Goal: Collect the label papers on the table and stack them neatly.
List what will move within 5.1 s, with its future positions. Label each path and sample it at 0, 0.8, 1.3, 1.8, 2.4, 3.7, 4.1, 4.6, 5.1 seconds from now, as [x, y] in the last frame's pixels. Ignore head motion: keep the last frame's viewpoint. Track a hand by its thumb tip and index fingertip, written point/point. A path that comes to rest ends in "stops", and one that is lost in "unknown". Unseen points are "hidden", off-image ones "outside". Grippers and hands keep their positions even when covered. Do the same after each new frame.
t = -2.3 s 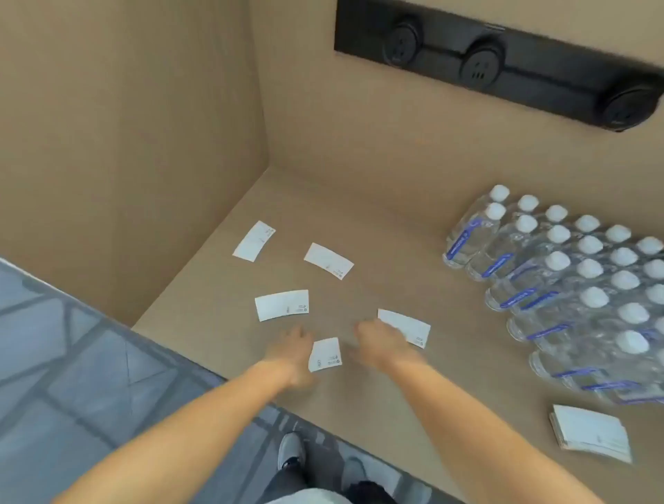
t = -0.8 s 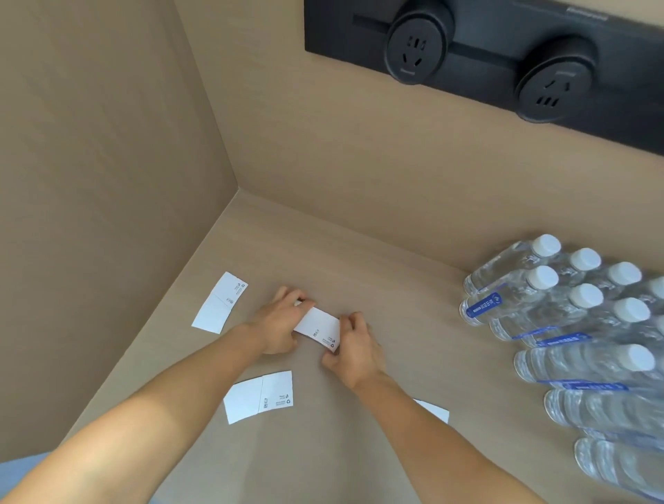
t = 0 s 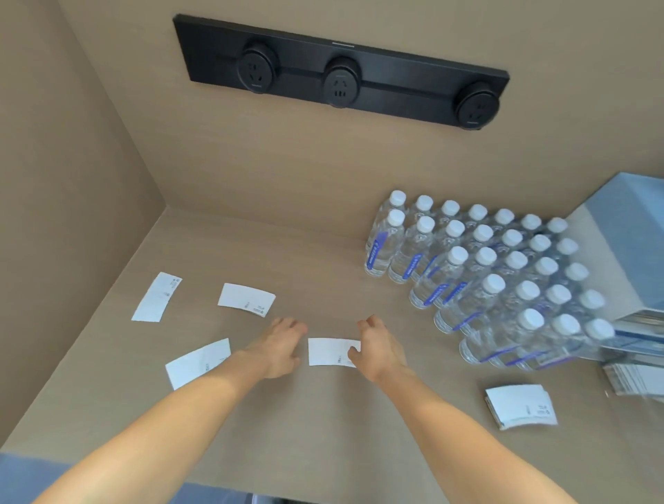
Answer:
white label paper: [335, 352] [335, 352] [329, 352] [279, 305] [253, 302] [251, 312] stops
white label paper: [157, 297] [157, 297] [157, 297] [157, 297] [157, 297] [157, 297] [156, 301] [171, 300] [235, 276]
left hand: [296, 354]/[303, 332] [316, 364]/[315, 345] [311, 361]/[311, 342] [253, 311]/[262, 289] [222, 299]/[229, 280] [145, 314]/[124, 304] [157, 316]/[130, 309] [151, 315]/[142, 297] [208, 285]/[214, 268]
right hand: [354, 345]/[361, 331] [360, 363]/[358, 345] [354, 362]/[356, 343] [293, 320]/[303, 302] [260, 311]/[273, 295] [190, 282]/[178, 271] [181, 282]/[154, 275] [192, 301]/[190, 282] [249, 286]/[257, 269]

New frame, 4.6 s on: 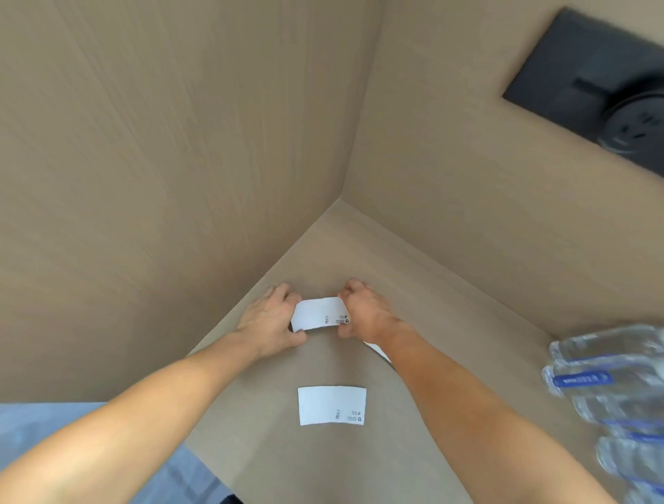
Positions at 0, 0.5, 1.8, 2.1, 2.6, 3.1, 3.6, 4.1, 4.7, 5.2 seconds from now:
white label paper: [320, 313] [399, 323] [388, 341] [395, 342] [395, 342] [395, 342] hidden hidden hidden hidden
white label paper: [332, 405] [332, 405] [332, 405] [332, 405] [333, 404] [351, 399] [403, 349] [397, 347] stops
left hand: [304, 329]/[298, 300] [378, 331]/[384, 308] [353, 338]/[361, 309] [325, 362]/[329, 339] [311, 418]/[311, 387] [326, 409]/[329, 378] [377, 350]/[384, 329] [373, 341]/[379, 328] [378, 301]/[372, 310] [372, 346]/[385, 318]
right hand: [342, 327]/[344, 303] [418, 349]/[427, 327] [397, 369]/[407, 345] [368, 386]/[373, 363] [364, 422]/[363, 398] [378, 424]/[379, 396] [420, 378]/[428, 354] [412, 372]/[418, 354] [430, 356]/[429, 359] [406, 366]/[418, 342]

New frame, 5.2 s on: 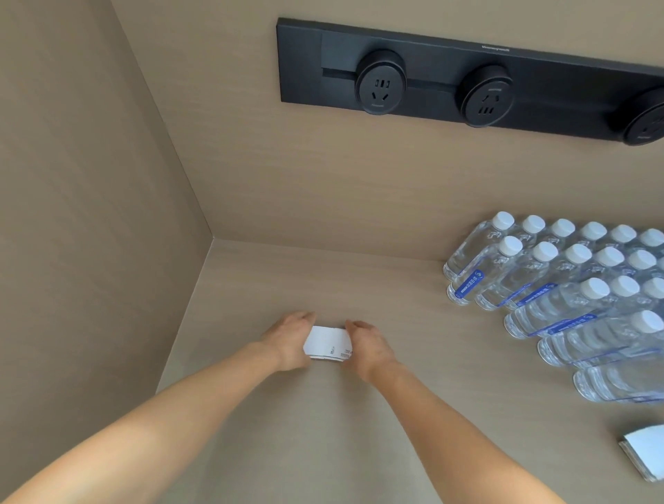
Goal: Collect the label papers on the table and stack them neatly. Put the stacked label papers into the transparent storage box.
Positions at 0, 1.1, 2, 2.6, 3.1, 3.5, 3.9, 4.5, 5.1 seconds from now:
white label paper: [328, 343] [405, 391] outside outside outside outside outside outside outside
stack of white label papers: [647, 452] [647, 452] [647, 452] [647, 452] [647, 452] [653, 454] [650, 451] outside [656, 449]
left hand: [308, 356]/[309, 324] [376, 402]/[374, 375] outside outside outside/[633, 423] outside/[619, 405] [659, 472]/[643, 448] outside/[654, 450] outside/[648, 449]
right hand: [346, 355]/[346, 328] [429, 418]/[429, 392] outside outside outside outside/[660, 403] outside outside outside

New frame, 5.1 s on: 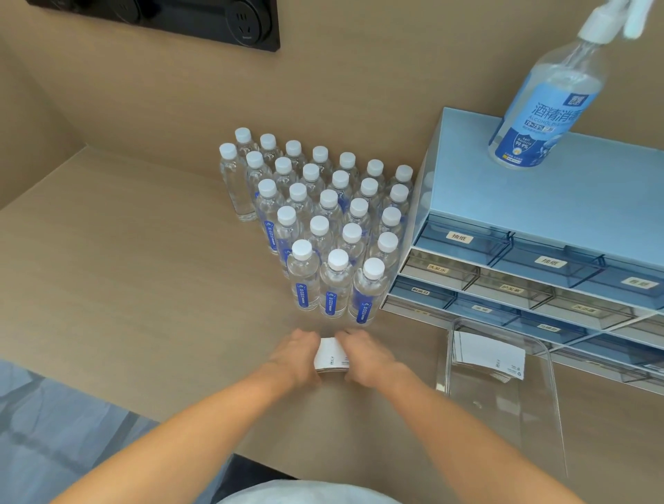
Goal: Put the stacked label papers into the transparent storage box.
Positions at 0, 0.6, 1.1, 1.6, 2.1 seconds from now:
white label paper: [331, 353] [329, 360] [365, 366] [496, 411] [492, 409]
stack of white label papers: [331, 358] [329, 365] [364, 372] [495, 420] [494, 415]
left hand: [318, 381]/[312, 350] [314, 374]/[313, 353] [342, 386]/[346, 356] [457, 419]/[467, 384] [462, 421]/[468, 391]
right hand: [347, 377]/[340, 344] [355, 370]/[346, 350] [386, 388]/[384, 362] [520, 449]/[514, 411] [520, 428]/[511, 399]

